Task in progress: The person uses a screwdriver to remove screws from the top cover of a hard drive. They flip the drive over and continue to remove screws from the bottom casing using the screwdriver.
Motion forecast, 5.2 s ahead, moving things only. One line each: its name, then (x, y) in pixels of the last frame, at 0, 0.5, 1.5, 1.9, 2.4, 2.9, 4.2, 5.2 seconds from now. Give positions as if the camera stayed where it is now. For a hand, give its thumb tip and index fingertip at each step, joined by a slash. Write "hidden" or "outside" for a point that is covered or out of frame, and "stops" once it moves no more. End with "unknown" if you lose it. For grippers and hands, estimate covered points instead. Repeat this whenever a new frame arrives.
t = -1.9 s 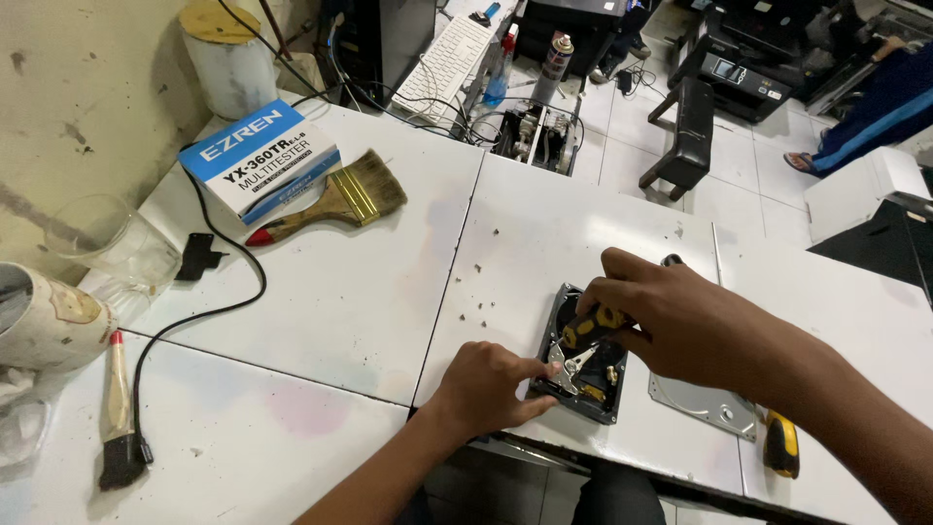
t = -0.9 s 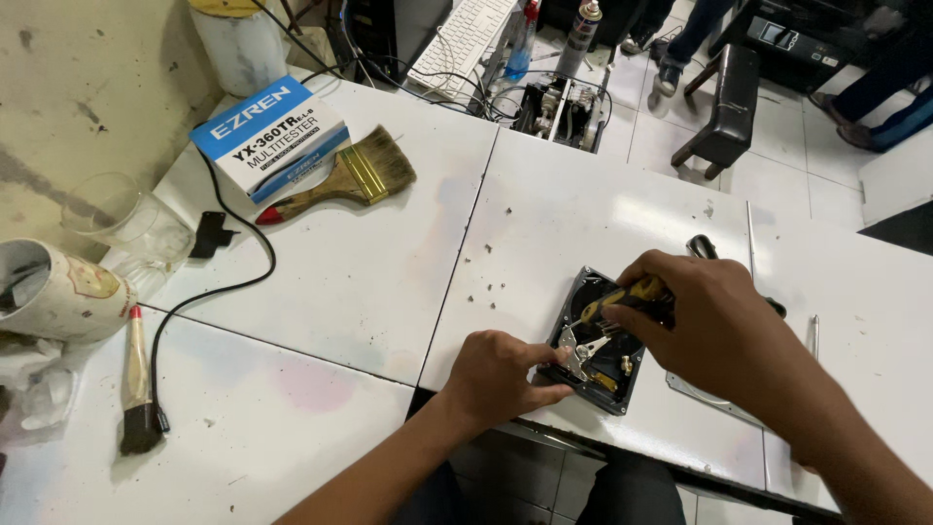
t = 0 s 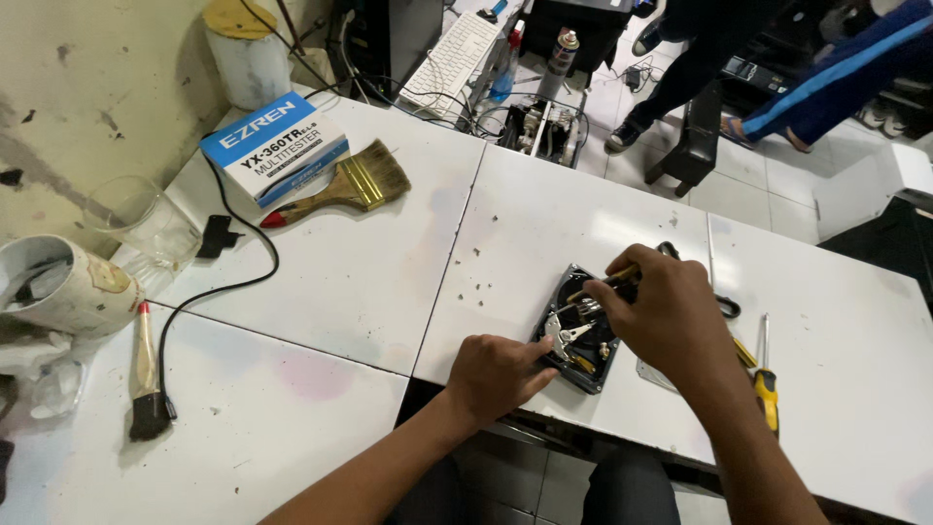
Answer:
black hard drive body: (579, 330) (556, 309) (551, 319) stops
yellow and black folding screwdriver set: (618, 284) (619, 310) (647, 328) (642, 331) (647, 340) (650, 339) (639, 338) (641, 336)
left hand: (552, 367)/(550, 345) (558, 361)/(548, 348) (536, 374)/(520, 315) (531, 376)/(516, 320) (523, 371)/(521, 331) stops
right hand: (592, 286)/(610, 277) (622, 291)/(633, 298) (641, 326)/(655, 320) (635, 332)/(651, 324) (640, 342)/(658, 334) (644, 342)/(658, 329) (634, 340)/(643, 329) (634, 342)/(646, 329)

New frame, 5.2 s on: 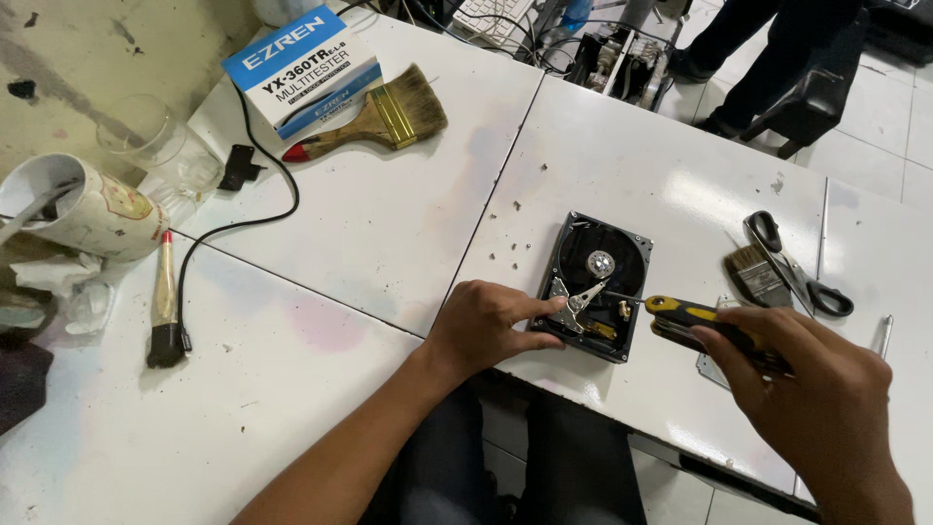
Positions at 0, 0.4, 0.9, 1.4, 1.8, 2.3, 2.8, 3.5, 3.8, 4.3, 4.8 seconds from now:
black hard drive body: (596, 287) (595, 287) (595, 287) (594, 287) (593, 287) (595, 286) (595, 287) (590, 303) (590, 304) (601, 305) (652, 316)
silver hard drive cover: (716, 359) (716, 359) (716, 359) (716, 359) (716, 359) (716, 359) (716, 359) (716, 359) (716, 359) (768, 362) (829, 430)
yellow and black folding screwdriver set: (710, 327) (703, 328) (703, 343) (708, 339) (711, 324) (719, 339) (719, 325) (732, 276) (694, 272) (700, 276) (700, 276)
left hand: (556, 343)/(560, 304) (558, 342)/(559, 303) (559, 342)/(561, 303) (559, 343)/(559, 305) (560, 342)/(561, 303) (560, 343)/(560, 303) (560, 344)/(561, 302) (592, 371)/(587, 356) (587, 385)/(590, 290) (587, 375)/(596, 318) (690, 459)/(717, 396)
right hand: (699, 333)/(719, 320) (696, 336)/(712, 316) (695, 349)/(708, 329) (699, 342)/(711, 330) (702, 331)/(723, 312) (715, 343)/(730, 326) (705, 331)/(726, 313) (729, 272)/(743, 256) (680, 294)/(706, 268) (706, 373)/(740, 334) (681, 429)/(689, 379)

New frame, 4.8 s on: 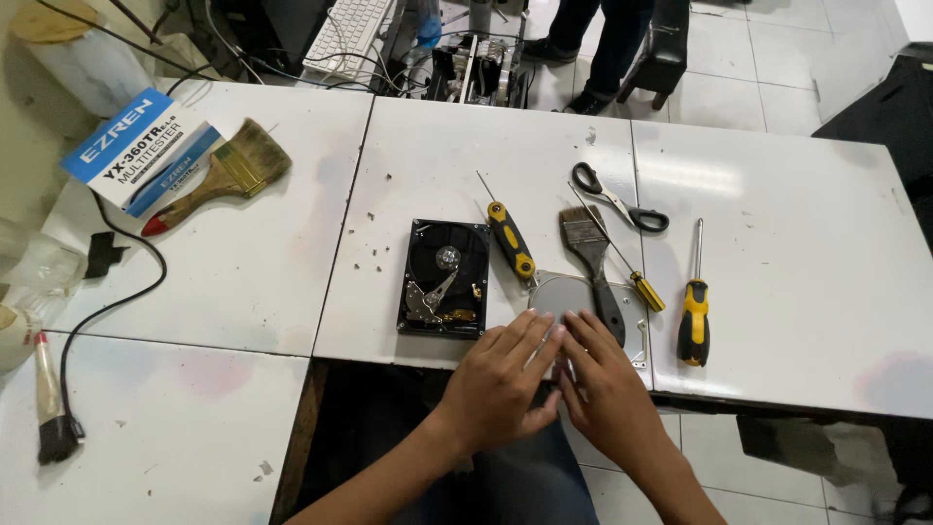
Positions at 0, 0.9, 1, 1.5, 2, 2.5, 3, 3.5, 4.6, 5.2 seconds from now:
black hard drive body: (445, 279) (445, 279) (445, 279) (445, 279) (438, 286) (423, 284) (439, 280) (446, 280) (440, 283) (439, 288)
silver hard drive cover: (583, 325) (565, 388) (583, 392) (417, 317) (379, 294) (293, 299) (398, 284) (428, 280) stops
left hand: (558, 391)/(563, 331) (538, 361)/(548, 350) (524, 335)/(494, 289) (451, 286)/(445, 275) (417, 282)/(406, 279) (509, 325)/(424, 246) (478, 322)/(414, 237) (489, 309)/(425, 228) (491, 297)/(427, 225) (488, 304)/(426, 233)
right hand: (559, 370)/(554, 325) (592, 359)/(579, 335) (617, 332)/(626, 343) (512, 283)/(516, 269) (492, 256)/(494, 284) (516, 240)/(510, 222) (518, 258)/(508, 245) (514, 262)/(509, 253) (528, 266)/(508, 258) (512, 264)/(505, 262)

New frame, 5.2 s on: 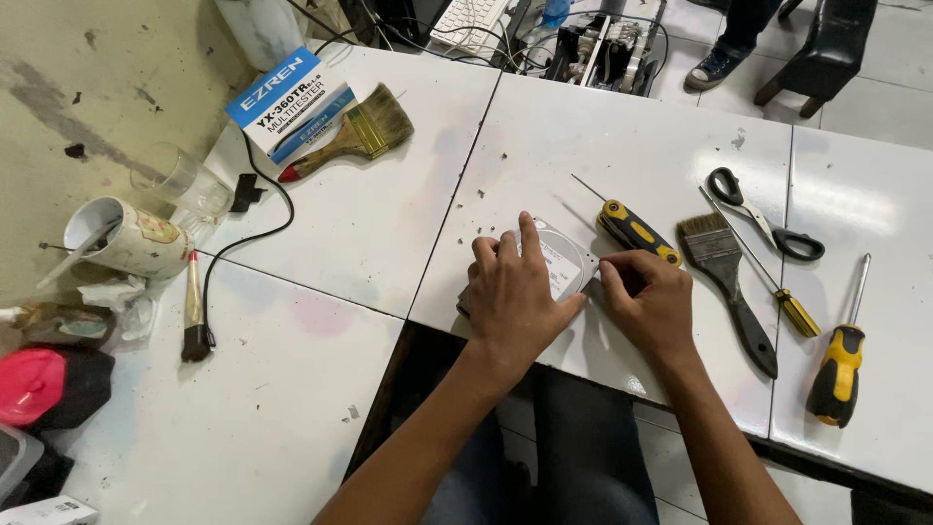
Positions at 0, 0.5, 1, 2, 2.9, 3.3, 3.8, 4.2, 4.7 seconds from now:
black hard drive body: (536, 277) (532, 281) (528, 292) (525, 293) (531, 298) (532, 298) (528, 295) (528, 293) (520, 290)
silver hard drive cover: (542, 274) (538, 278) (530, 289) (528, 294) (537, 300) (538, 301) (532, 297) (532, 295) (526, 291)
left hand: (578, 301)/(522, 218) (576, 301)/(518, 228) (558, 365)/(530, 295) (524, 353)/(541, 335) (526, 362)/(534, 348) (533, 360)/(543, 349) (539, 361)/(544, 345) (542, 360)/(545, 345) (521, 349)/(545, 339)
right hand: (607, 262)/(599, 260) (600, 260)/(595, 264) (589, 259)/(594, 266) (582, 264)/(595, 265) (602, 265)/(602, 281) (602, 272)/(593, 261) (571, 343)/(588, 256) (568, 343)/(587, 254) (556, 354)/(554, 277)

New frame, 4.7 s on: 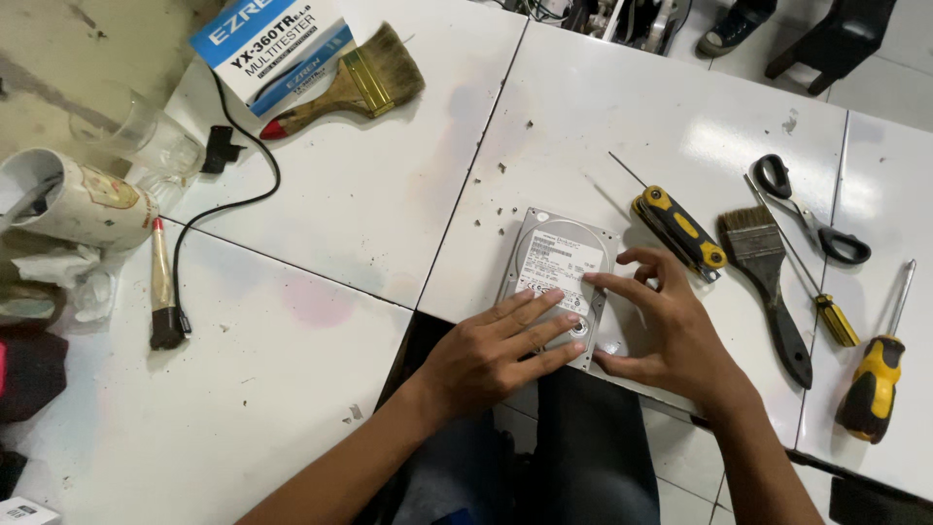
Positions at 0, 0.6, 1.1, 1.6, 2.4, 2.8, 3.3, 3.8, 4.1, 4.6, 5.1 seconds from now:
black hard drive body: (555, 289) (581, 303) (578, 304) (577, 304) (576, 301) (579, 296) stops
silver hard drive cover: (558, 287) (585, 301) (581, 302) (581, 303) (579, 301) (582, 295) stops
left hand: (551, 353)/(582, 346) (534, 363)/(551, 356) (520, 349)/(541, 332) (536, 349)/(543, 337) (541, 367)/(548, 336) (540, 359)/(549, 328) (537, 358)/(546, 326) (528, 355)/(543, 326) (524, 355)/(545, 329) (519, 349)/(543, 329) (514, 282)/(513, 261)
right hand: (585, 357)/(590, 274) (581, 301)/(596, 258) (579, 293)/(592, 249) (580, 306)/(596, 260) (644, 269)/(610, 245) (652, 266)/(618, 248) (651, 266)/(621, 255) (647, 275)/(617, 262) (645, 274)/(615, 259) (636, 270)/(612, 257) (636, 268)/(615, 257)

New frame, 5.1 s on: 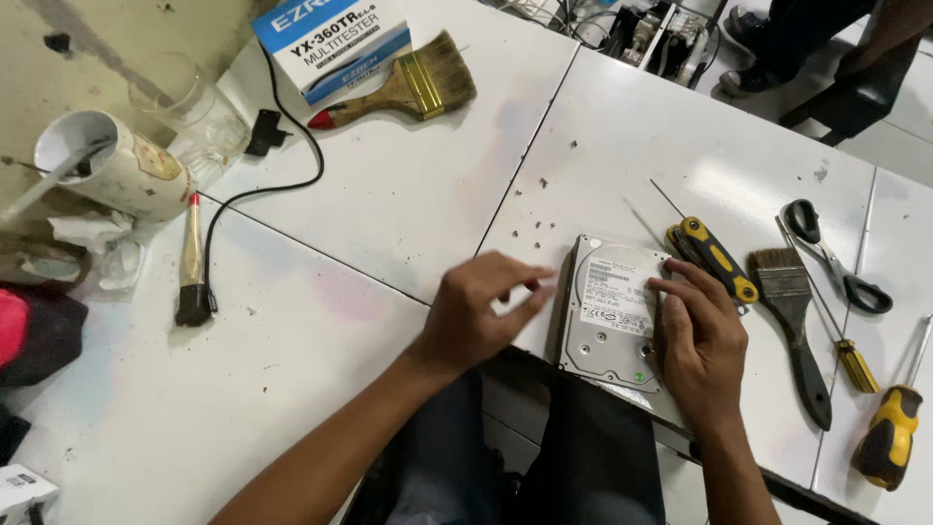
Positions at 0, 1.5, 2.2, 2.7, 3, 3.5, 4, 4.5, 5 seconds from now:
yellow and black folding screwdriver set: (714, 261) (714, 261) (716, 263) (735, 312) (717, 328) (717, 332) (715, 334) (715, 336) (718, 346)
small silver screw: (553, 225) (596, 239) (592, 242) (595, 241) (607, 255) (611, 259) (614, 265) (615, 263) (615, 279)
left hand: (556, 294)/(556, 274) (595, 245)/(596, 248) (587, 241)/(592, 244) (588, 240)/(594, 244) (596, 252)/(603, 251) (607, 262)/(611, 263) (619, 279)/(620, 275) (609, 266)/(612, 264) (614, 282)/(613, 281)
right hand: (675, 292)/(653, 280) (681, 301)/(658, 287) (711, 284)/(743, 244) (729, 327)/(735, 293) (714, 338)/(716, 317) (711, 341)/(713, 315) (706, 342)/(711, 314) (710, 344)/(714, 317) (721, 340)/(708, 333)

